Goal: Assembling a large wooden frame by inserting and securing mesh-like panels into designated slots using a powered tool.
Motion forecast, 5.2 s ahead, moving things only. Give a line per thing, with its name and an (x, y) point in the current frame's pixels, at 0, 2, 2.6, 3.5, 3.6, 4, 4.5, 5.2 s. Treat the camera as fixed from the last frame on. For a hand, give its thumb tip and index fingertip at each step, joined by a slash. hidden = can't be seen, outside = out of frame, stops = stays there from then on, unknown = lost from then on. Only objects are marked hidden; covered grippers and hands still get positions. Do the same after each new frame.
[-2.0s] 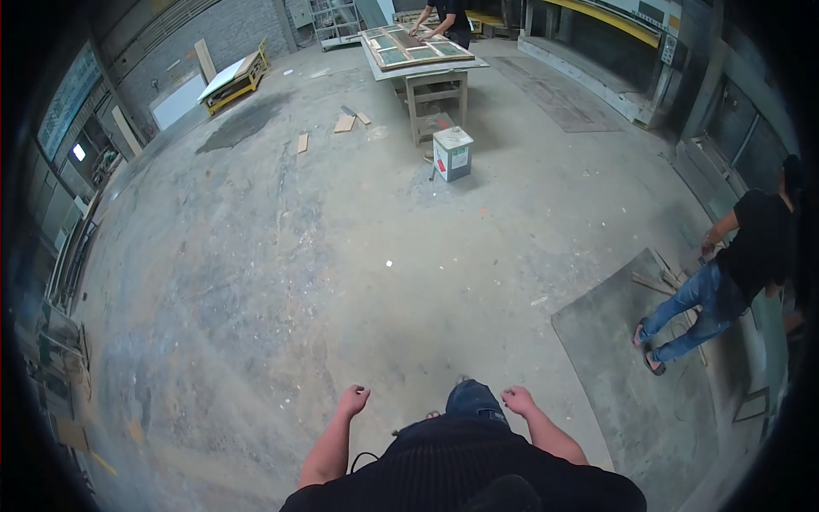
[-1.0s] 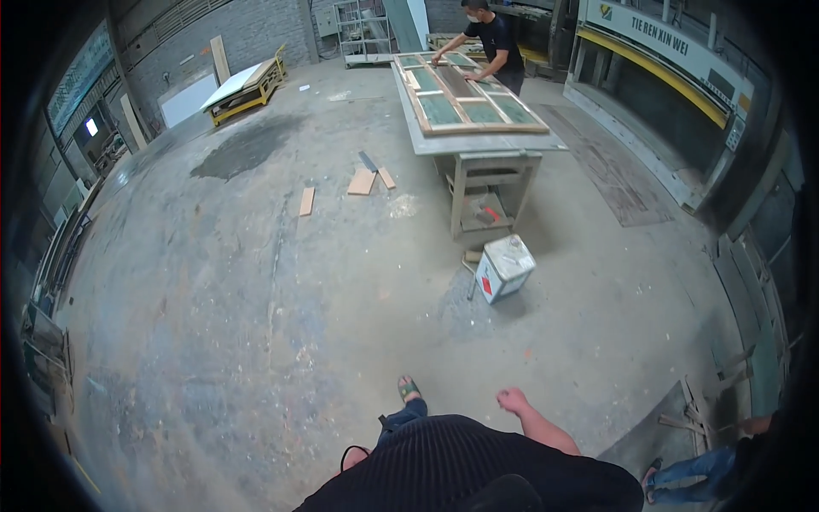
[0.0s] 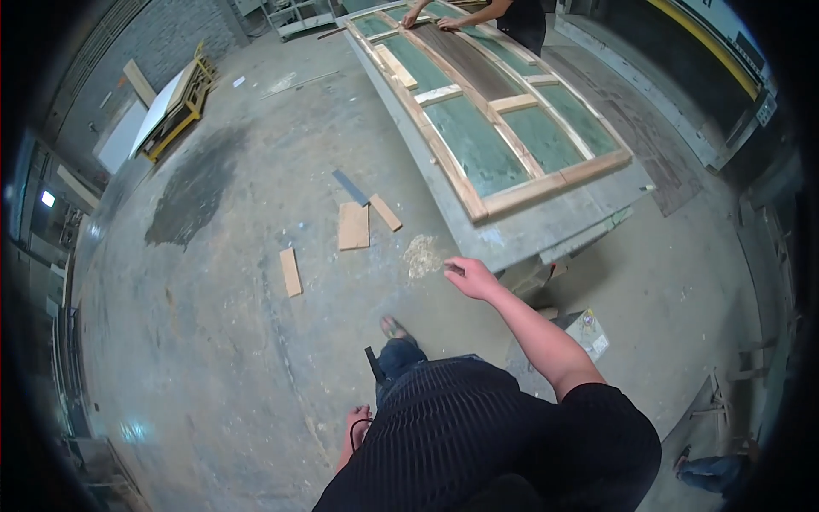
brown honeycomb mesh panel: (458, 56) (468, 93) (468, 89) (473, 88) stops
left hand: (368, 402)/(368, 410) (488, 116)/(492, 105) unknown
right hand: (448, 275)/(449, 264) (509, 103)/(518, 103) (509, 99)/(519, 97) (496, 105)/(499, 105) (496, 105)/(498, 105) (504, 106)/(506, 106) (501, 107)/(504, 105) (499, 106)/(500, 104)

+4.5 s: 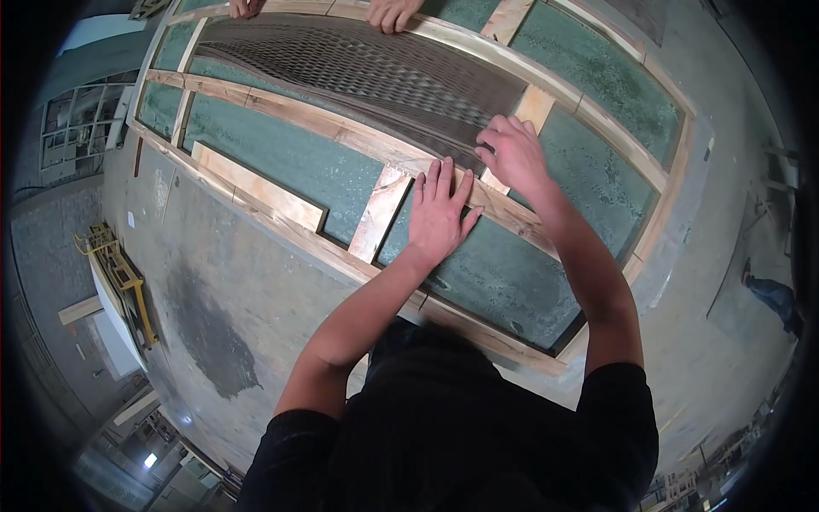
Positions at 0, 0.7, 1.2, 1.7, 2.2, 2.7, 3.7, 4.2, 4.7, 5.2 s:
brown honeycomb mesh panel: (367, 72) (367, 72) (370, 73) (379, 84) (402, 93) (343, 69) (311, 54) stops
left hand: (481, 209)/(469, 171) (481, 208)/(469, 169) (481, 208)/(469, 169) (479, 207)/(467, 169) (479, 208)/(468, 168) (478, 210)/(466, 172) (289, 95)/(285, 85) (290, 104)/(289, 88) (289, 106)/(287, 96) (292, 88)/(293, 86)
right hand: (481, 151)/(483, 143) (479, 158)/(478, 153) (477, 155)/(477, 150) (471, 153)/(471, 147) (474, 153)/(474, 147) (479, 161)/(475, 156) (463, 165)/(474, 159) (447, 171)/(475, 162) (448, 171)/(469, 164) (464, 167)/(474, 164)

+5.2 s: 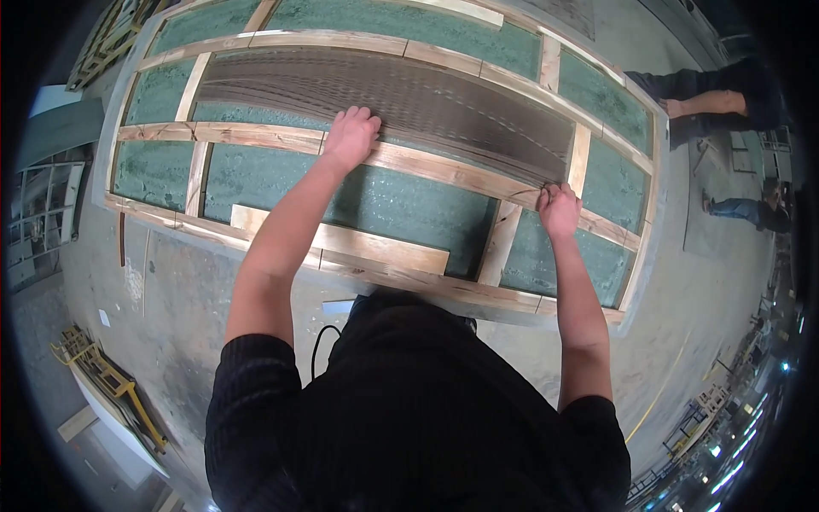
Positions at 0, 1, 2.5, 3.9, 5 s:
left hand: (373, 133)/(372, 131) (383, 147)/(376, 136) (434, 163)/(427, 153) (449, 154)/(451, 149) (449, 169)/(448, 164)
right hand: (545, 191)/(548, 187) (540, 196)/(543, 190) (496, 177)/(496, 176) (516, 174)/(514, 173) (522, 190)/(524, 179)

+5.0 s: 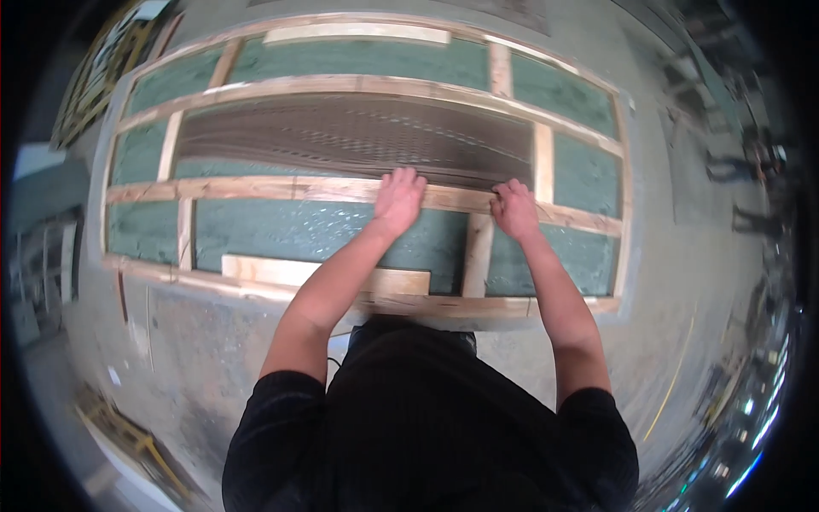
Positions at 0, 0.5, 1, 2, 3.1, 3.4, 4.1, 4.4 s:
brown honeycomb mesh panel: (358, 133) (344, 132) (311, 128) (310, 124) (305, 126) (308, 128) stops
left hand: (421, 192)/(419, 187) (420, 201)/(419, 193) (240, 173)/(236, 168) (215, 149)/(221, 153) (217, 153)/(223, 157) (211, 149)/(217, 149) (207, 153)/(211, 152) (207, 157)/(208, 157)
right hand: (496, 201)/(496, 190) (430, 195)/(425, 178) (429, 194)/(431, 177) (425, 201)/(433, 180) stops

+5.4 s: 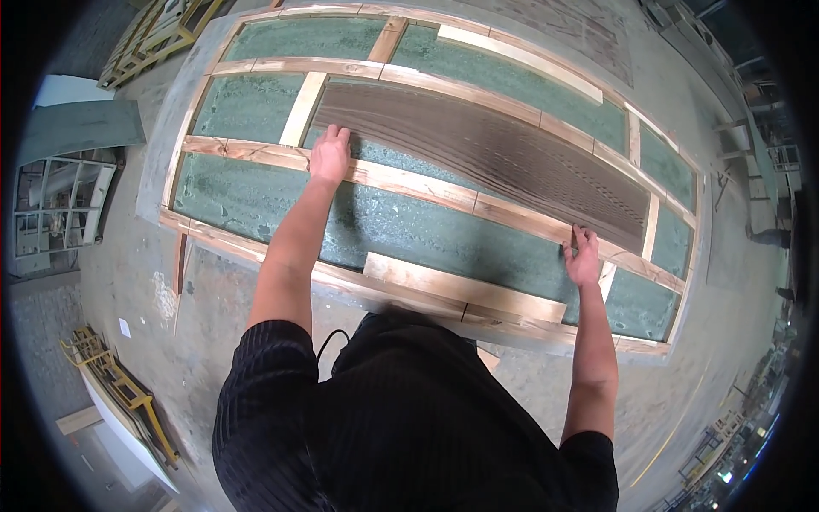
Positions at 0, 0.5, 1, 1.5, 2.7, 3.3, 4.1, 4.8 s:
left hand: (345, 145)/(344, 140) (346, 145)/(345, 142) (347, 145)/(345, 142) (345, 149)/(347, 138) (338, 151)/(338, 150) (340, 163)/(339, 157) (383, 156)/(351, 152) (384, 162)/(352, 153)

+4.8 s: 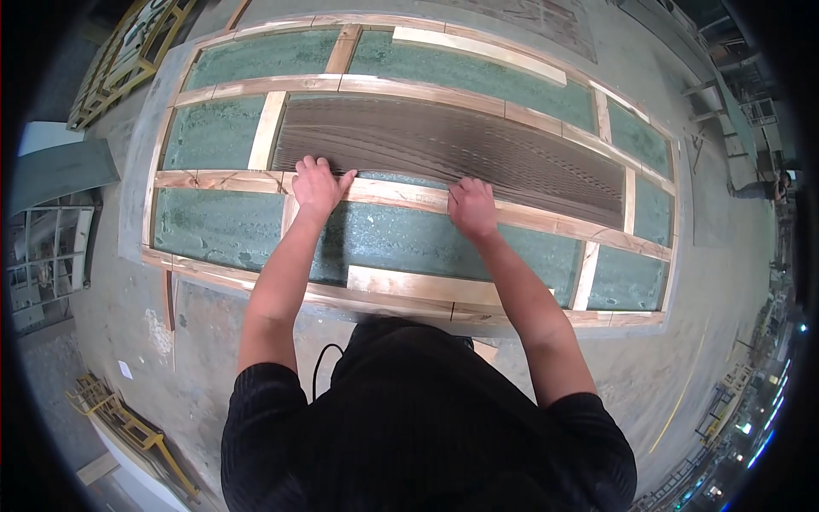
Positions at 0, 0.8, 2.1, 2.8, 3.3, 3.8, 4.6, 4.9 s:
left hand: (354, 173)/(321, 168) (348, 174)/(318, 168) (386, 187)/(381, 179) (393, 194)/(391, 184) (400, 184)/(389, 178) (392, 181)/(386, 175) (391, 186)/(386, 180) (390, 186)/(383, 182)

